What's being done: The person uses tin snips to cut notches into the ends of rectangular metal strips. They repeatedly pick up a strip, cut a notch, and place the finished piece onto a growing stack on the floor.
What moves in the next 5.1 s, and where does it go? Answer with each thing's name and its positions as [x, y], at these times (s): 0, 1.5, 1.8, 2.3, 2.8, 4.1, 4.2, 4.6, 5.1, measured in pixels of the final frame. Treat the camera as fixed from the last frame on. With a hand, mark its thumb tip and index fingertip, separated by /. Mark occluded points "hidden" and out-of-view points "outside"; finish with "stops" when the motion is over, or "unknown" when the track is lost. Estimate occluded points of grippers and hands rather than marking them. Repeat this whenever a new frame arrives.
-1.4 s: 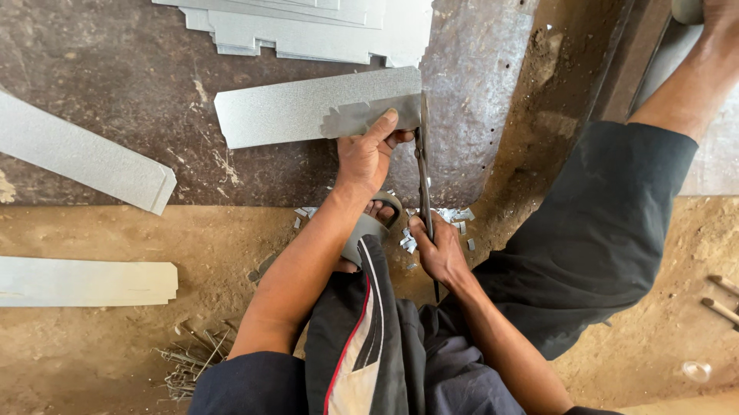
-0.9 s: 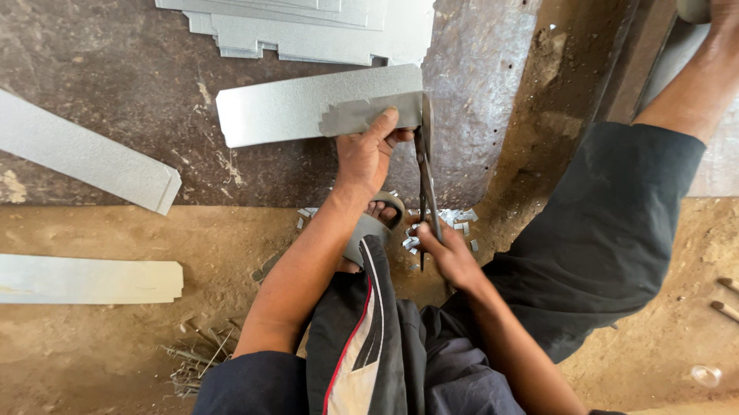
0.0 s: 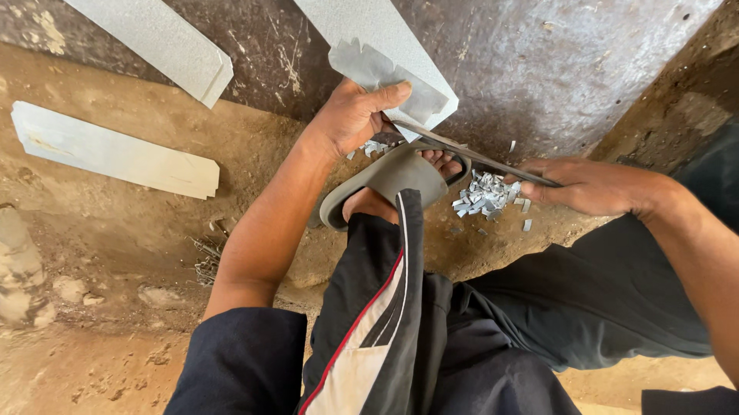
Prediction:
tin snips: [479, 159] [519, 150] [597, 143] [640, 106] stops
small notched metal template: [387, 81] [397, 62] [412, 46] [430, 61] [419, 86] [355, 63] [384, 73] [482, 70] [492, 64]
galvanized metal strip: [369, 35] outside outside [392, 10] [389, 28] outside outside stops
thin bunch of galvanized metal strips: [144, 32] [144, 32] [144, 32] [144, 32] [144, 32] [144, 32] [144, 32] [144, 32] outside
left hand: [403, 86]/[412, 72] [415, 62]/[418, 43] [434, 47]/[445, 36] [453, 61]/[457, 39] [418, 84]/[428, 67] [353, 57]/[364, 55] [384, 70]/[389, 69] [264, 31]/[238, 20] [177, 37]/[49, 1]
right hand: [519, 192]/[508, 180] [547, 184]/[549, 182] [556, 178]/[536, 179] [497, 110]/[481, 100] [471, 108]/[458, 98] outside outside [506, 89]/[506, 79] [503, 77]/[508, 68]

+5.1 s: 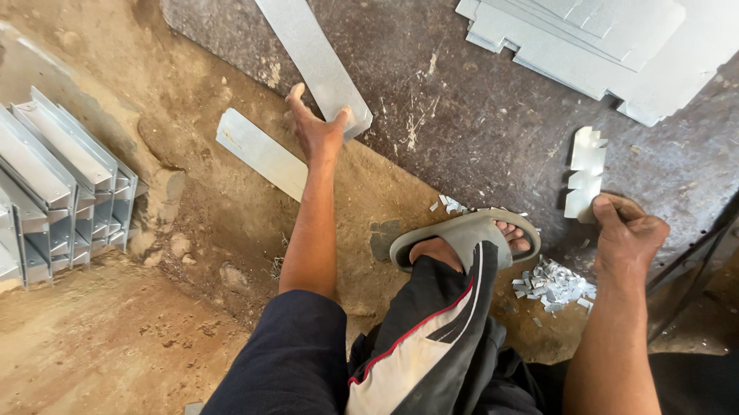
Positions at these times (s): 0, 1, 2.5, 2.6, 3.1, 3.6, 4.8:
small notched metal template: [585, 174] [591, 175] [637, 202] [638, 201] [632, 200] [559, 159] [559, 159]
thin bunch of galvanized metal strips: [312, 52] [324, 48] [306, 33] [307, 30] [306, 45] [467, 116] [446, 146]
left hand: [350, 99]/[293, 64] [375, 89]/[307, 66] [365, 98]/[315, 101] [364, 96]/[312, 98] [346, 93]/[330, 101] [487, 149]/[492, 151] [399, 113]/[456, 90]
right hand: [594, 187]/[600, 181] [593, 189]/[598, 185] [591, 194]/[591, 193] [590, 194]/[590, 194] [589, 199]/[589, 196] [576, 197]/[580, 194] [499, 216]/[501, 212]

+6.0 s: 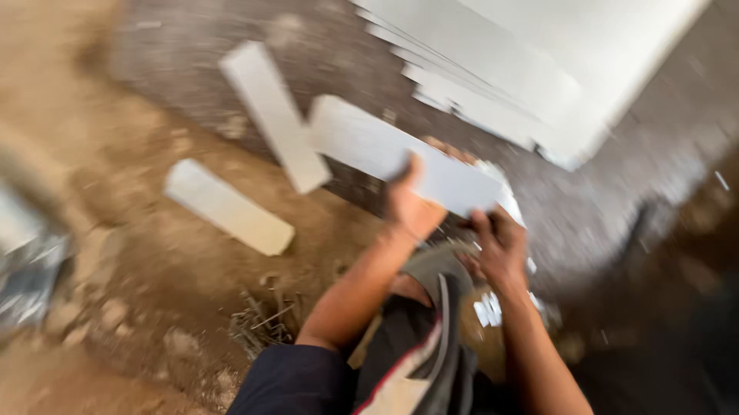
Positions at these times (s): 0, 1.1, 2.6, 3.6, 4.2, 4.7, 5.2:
tin snips: [635, 248] [635, 248] [635, 248] [635, 248] [635, 248] [635, 248] [638, 280]
small notched metal template: [508, 198] [508, 198] [494, 179] [532, 197] [530, 196] [516, 211] [520, 219]
thin bunch of galvanized metal strips: [404, 158] [452, 162] [450, 175] [452, 177] [452, 177] [453, 188] [452, 188]
left hand: [412, 157]/[439, 147] [508, 235]/[516, 236] [467, 171]/[472, 158] [499, 209]/[514, 199] [509, 213]/[511, 201] [502, 211]/[514, 213] [511, 219]/[514, 208]
right hand: [473, 207]/[468, 211] [524, 185]/[525, 180] [517, 197]/[540, 166] [518, 201]/[547, 177] [517, 198]/[546, 178] [530, 223]/[550, 209] [598, 297]/[639, 301]

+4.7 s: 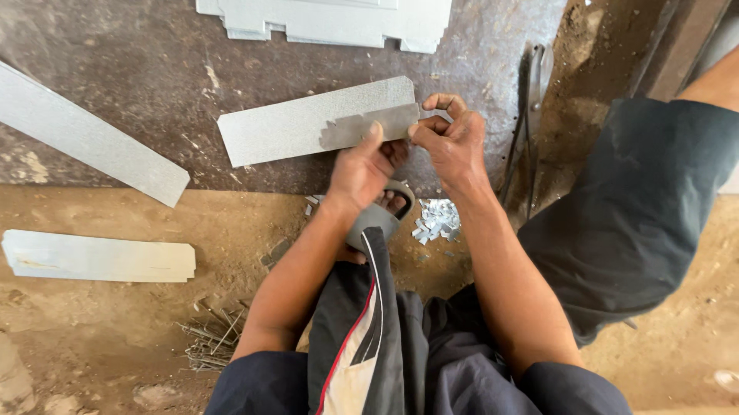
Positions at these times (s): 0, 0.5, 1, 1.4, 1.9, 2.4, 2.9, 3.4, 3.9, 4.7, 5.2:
tin snips: [529, 127] [528, 135] [522, 162] [461, 189] [441, 188] [441, 185] [443, 187] [433, 206] [425, 195] [430, 188] [431, 177]
small notched metal template: [369, 126] [375, 131] [373, 131] [370, 125] [386, 117] [385, 117] [387, 118] [331, 97] [328, 131] [337, 133] [344, 124]
thin bunch of galvanized metal strips: [318, 121] [316, 122] [318, 119] [316, 117] [325, 110] [322, 112] [325, 110] [273, 79] [304, 103] [322, 111] [323, 93]
left hand: [378, 123]/[393, 119] [390, 129]/[389, 115] [390, 125]/[391, 114] [386, 120]/[395, 110] [407, 113]/[416, 103] [405, 117]/[414, 109] [405, 119]/[413, 110] [344, 102]/[352, 87] [340, 139]/[343, 117] [353, 148]/[352, 119] [358, 134]/[359, 110]
right hand: [409, 125]/[423, 100] [504, 166]/[538, 153] [494, 180]/[504, 192] [446, 225]/[446, 248] [430, 226]/[422, 217] [432, 218]/[425, 205] [429, 218]/[438, 236] [440, 240]/[426, 224] [454, 214]/[458, 215] [469, 201]/[498, 199] [475, 196]/[516, 200]

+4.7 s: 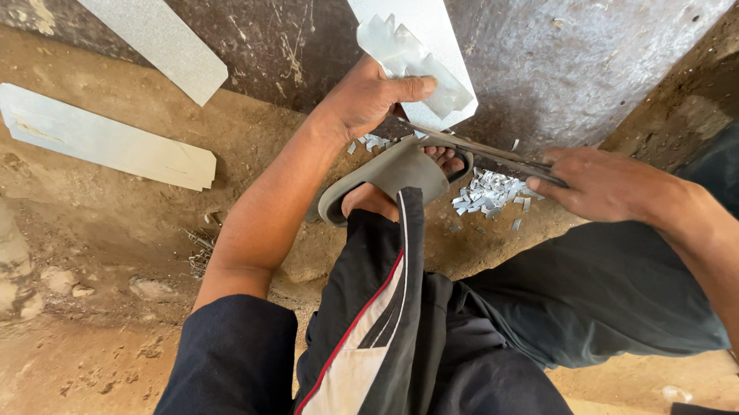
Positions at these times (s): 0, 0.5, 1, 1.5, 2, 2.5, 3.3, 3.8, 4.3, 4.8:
tin snips: [491, 156] [502, 146] [517, 175] [589, 102] [630, 99] stops
small notched metal template: [413, 63] [427, 54] outside [394, 12] [372, 36] [357, 31] [305, 97] [335, 76] [335, 83] [335, 89]
thin bunch of galvanized metal strips: [404, 29] [415, 4] outside outside [318, 21] [400, 66] [416, 72] [418, 34] [419, 14] [416, 14]
left hand: [430, 88]/[434, 49] [443, 72]/[448, 40] [459, 4]/outside [409, 14]/outside [383, 41]/[380, 15] [366, 39]/[362, 1] [311, 102]/[313, 90] [409, 124]/[400, 98] [425, 57]/[453, 25] [411, 72]/[426, 29]
right hand: [530, 181]/[556, 187] [545, 180]/[584, 195] [510, 215]/[488, 178] [567, 144]/[575, 158] [481, 92]/[474, 69] [596, 113]/[499, 122] [493, 113]/[491, 110] [503, 49]/[516, 28] [518, 47]/[561, 2] [501, 57]/[537, 13]

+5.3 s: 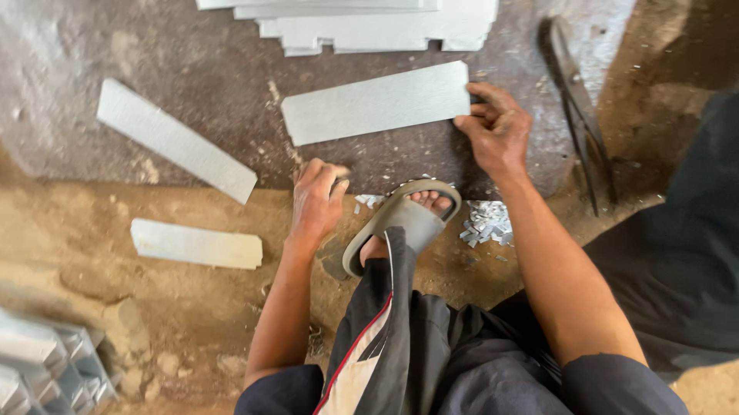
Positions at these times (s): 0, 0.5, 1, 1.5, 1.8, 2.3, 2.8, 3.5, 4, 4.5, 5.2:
tin snips: [580, 110] [580, 110] [580, 110] [580, 110] [580, 110] [580, 110] [591, 106] [545, 170] [499, 186] [497, 177] [490, 188]
small notched metal template: [335, 175] [433, 95] [436, 103] [433, 104] [434, 104] [425, 129] [422, 128] [422, 122] [438, 103] [435, 110] [423, 106]
thin bunch of galvanized metal strips: [376, 103] [374, 103] [375, 103] [374, 103] [374, 103] [377, 116] [369, 118] [368, 114] [382, 99] [382, 105] [371, 105]
left hand: [348, 183]/[347, 170] [438, 114]/[440, 88] [429, 127]/[437, 114] [431, 126]/[438, 115] [432, 129]/[437, 116] [439, 133]/[445, 118] [440, 125]/[444, 118] [439, 119]/[444, 105] [459, 98]/[468, 91] [457, 108]/[461, 95] [441, 104]/[443, 89]
right hand: [453, 111]/[466, 74] [455, 108]/[469, 66] [454, 110]/[476, 72] [456, 113]/[474, 78] [457, 99]/[480, 74] [469, 134]/[487, 108] [591, 160]/[611, 141] [531, 193]/[518, 229] [488, 240]/[482, 228] [486, 223]/[480, 210] [490, 238]/[476, 226]

